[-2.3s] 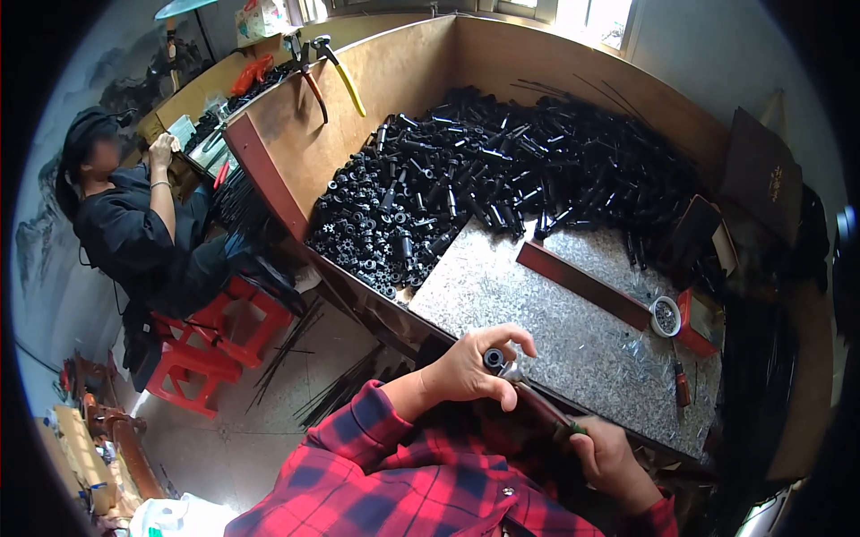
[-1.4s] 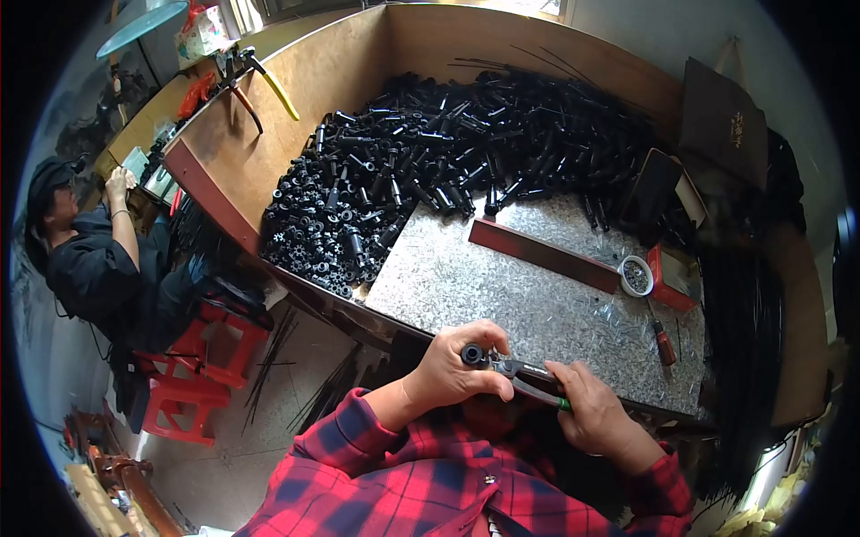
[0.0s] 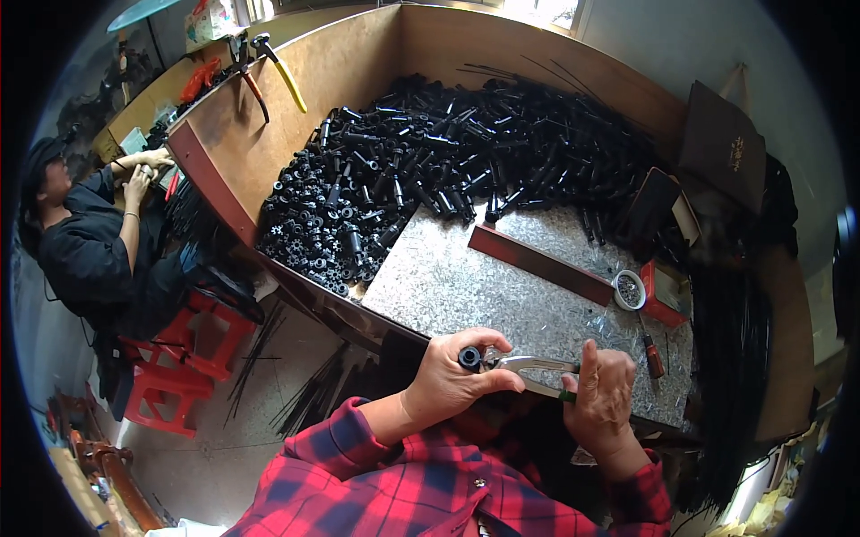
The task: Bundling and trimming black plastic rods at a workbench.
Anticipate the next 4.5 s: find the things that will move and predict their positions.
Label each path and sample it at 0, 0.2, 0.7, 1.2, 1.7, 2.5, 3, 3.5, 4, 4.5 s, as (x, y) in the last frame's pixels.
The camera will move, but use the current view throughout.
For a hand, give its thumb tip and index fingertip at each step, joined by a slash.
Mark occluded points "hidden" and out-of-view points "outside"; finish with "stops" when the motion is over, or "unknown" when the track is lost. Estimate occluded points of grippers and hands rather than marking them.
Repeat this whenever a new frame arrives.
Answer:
green-handled end-cutting pliers: (533, 372) (530, 372) (534, 378) (544, 380) (539, 379) (527, 369) (640, 286) (614, 272) (621, 261) (577, 342)
black rod assembly with tubular plastic hub: (469, 358) (466, 356) (468, 363) (478, 370) (472, 367) (452, 355) (422, 340) (435, 363) (455, 357) (471, 362)
left hand: (519, 381)/(505, 350) (518, 381)/(507, 348) (517, 391)/(508, 353) (523, 407)/(516, 365) (521, 404)/(514, 364) (508, 367)/(493, 333) (476, 345)/(455, 315) (488, 379)/(462, 330) (507, 378)/(485, 329) (518, 385)/(494, 324)
right hand: (572, 377)/(590, 336) (568, 380)/(585, 341) (567, 387)/(587, 339) (590, 387)/(594, 336) (590, 384)/(587, 337) (540, 375)/(563, 358) (635, 307)/(637, 313) (631, 294)/(635, 291) (640, 285)/(644, 281) (510, 358)/(515, 357)

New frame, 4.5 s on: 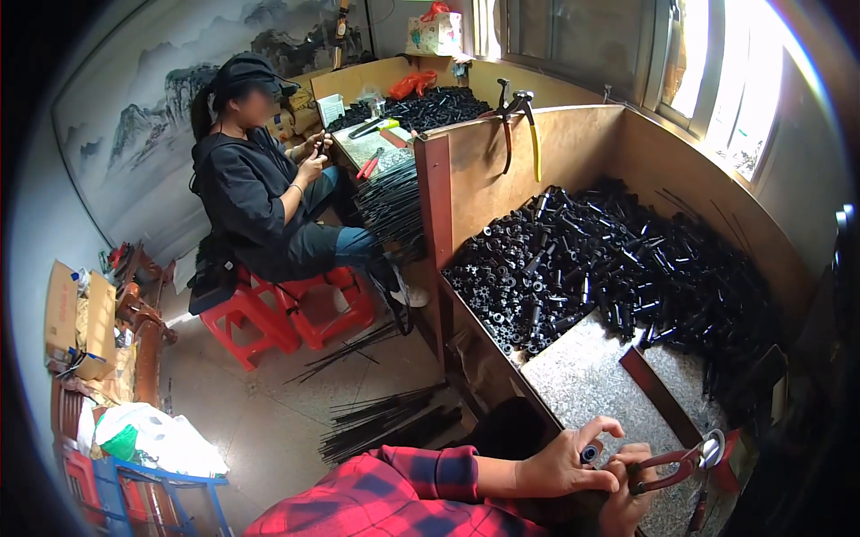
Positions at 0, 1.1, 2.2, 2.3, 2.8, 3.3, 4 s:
green-handled end-cutting pliers: (666, 470) (645, 476) (660, 457) (660, 454) (651, 466) (640, 474) (635, 475)
left hand: (615, 485)/(620, 431) (608, 480)/(618, 432) (598, 486)/(616, 448) (599, 485)/(617, 445) (599, 480)/(609, 433) stops
right hand: (613, 463)/(617, 464) (598, 462)/(597, 460) (610, 451)/(606, 459) (609, 450)/(607, 456) (598, 460)/(598, 463) (587, 462)/(590, 464) (580, 462)/(586, 462)

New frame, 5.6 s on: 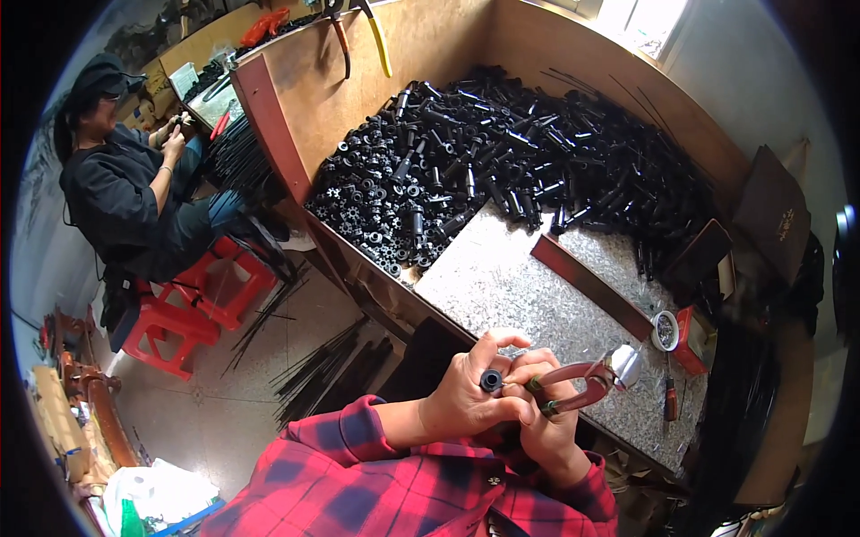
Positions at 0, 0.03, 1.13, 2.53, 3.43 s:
green-handled end-cutting pliers: (572, 387) (572, 385) (565, 405) (528, 405) (513, 399)
right hand: (503, 390)/(508, 383) (502, 391)/(509, 383) (495, 399)/(506, 389) (577, 424)/(576, 382) (575, 431)/(579, 385)

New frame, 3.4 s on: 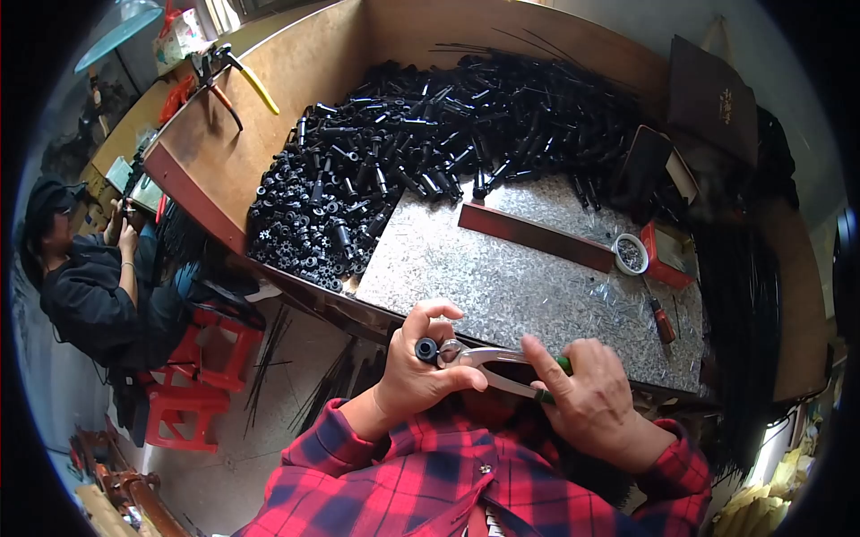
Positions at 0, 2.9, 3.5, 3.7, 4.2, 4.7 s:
green-handled end-cutting pliers: (505, 369) (591, 315) stops
black rod assembly with tubular plastic hub: (426, 349) (332, 360) hidden hidden hidden hidden
bundle of thin black hinged rods: hidden hidden hidden hidden (751, 309) (794, 260)
left hand: (490, 380)/(457, 316) (331, 332)/(331, 331) (327, 351)/(300, 334) (331, 356)/(305, 337) (340, 352)/(346, 335) (383, 338)/(384, 329)
right hand: (551, 385)/(529, 339) (738, 359)/(741, 358) (739, 349)/(746, 353) (746, 341)/(751, 349) (763, 324)/(764, 333) (799, 283)/(805, 292)

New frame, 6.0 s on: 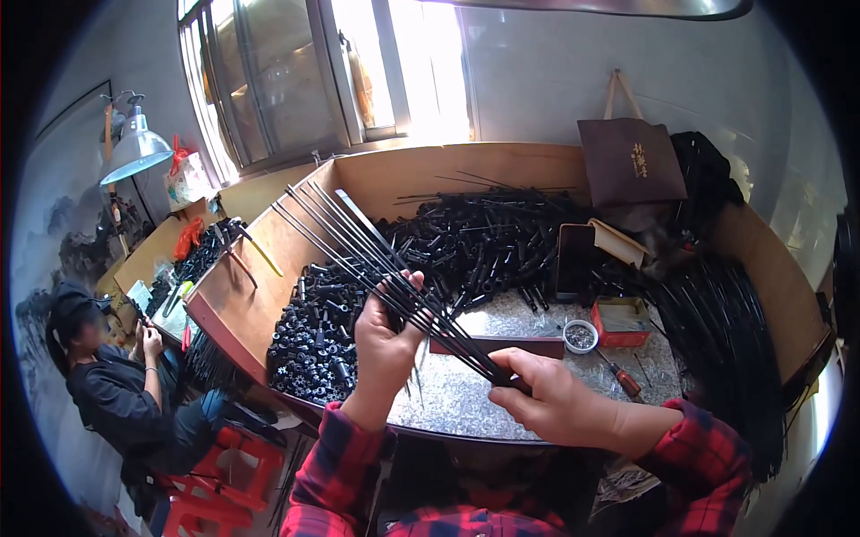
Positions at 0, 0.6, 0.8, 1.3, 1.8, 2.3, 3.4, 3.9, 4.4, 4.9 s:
green-handled end-cutting pliers: (552, 397) (552, 397) (552, 397) (552, 397) (552, 397) (544, 391) (558, 370) stops
bundle of thin black hinged rods: (408, 303) (436, 324) (458, 297) (463, 398) (484, 391) (489, 389) (488, 379) stops
left hand: (427, 310)/(409, 277) (455, 328)/(461, 319) (462, 289)/(468, 278) (457, 439)/(483, 412) (487, 465)/(503, 420) (485, 458)/(508, 410) (499, 456)/(505, 401) (498, 458)/(501, 398) (500, 452)/(501, 396) unknown
right hand: (494, 393)/(485, 364) (530, 443)/(515, 397) (536, 442)/(527, 413) (498, 480)/(503, 479) (507, 474)/(504, 458) (569, 412)/(574, 387) (627, 318)/(627, 311) (627, 328)/(628, 324) (581, 314)/(571, 305) (522, 339)/(511, 331)

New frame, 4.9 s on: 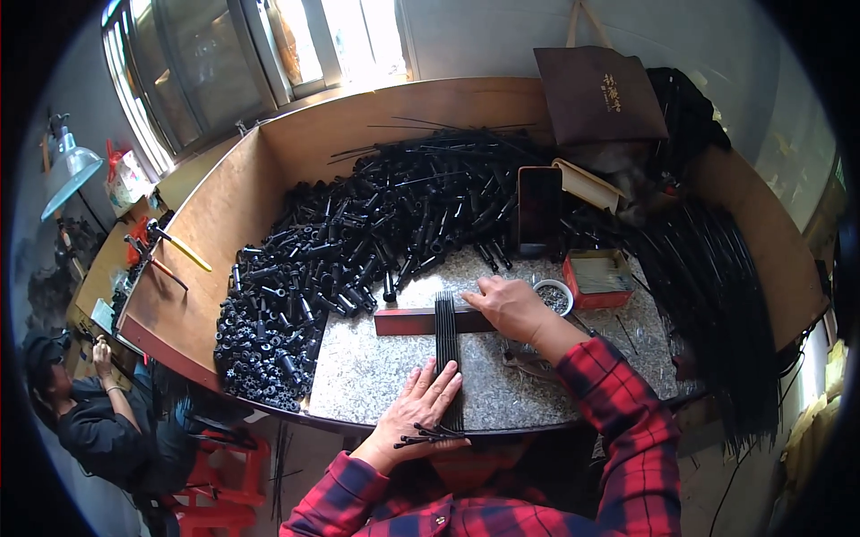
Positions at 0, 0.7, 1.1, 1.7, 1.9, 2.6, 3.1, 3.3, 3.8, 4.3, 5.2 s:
right hand: (484, 305)/(470, 296) (488, 297)/(486, 294) (487, 298)/(485, 296) (485, 296)/(474, 292) (484, 298)/(471, 295) (481, 300)/(469, 294) (596, 258)/(594, 255) (616, 280)/(616, 276) (584, 259)/(576, 252) (488, 299)/(487, 295) (487, 297)/(487, 294)

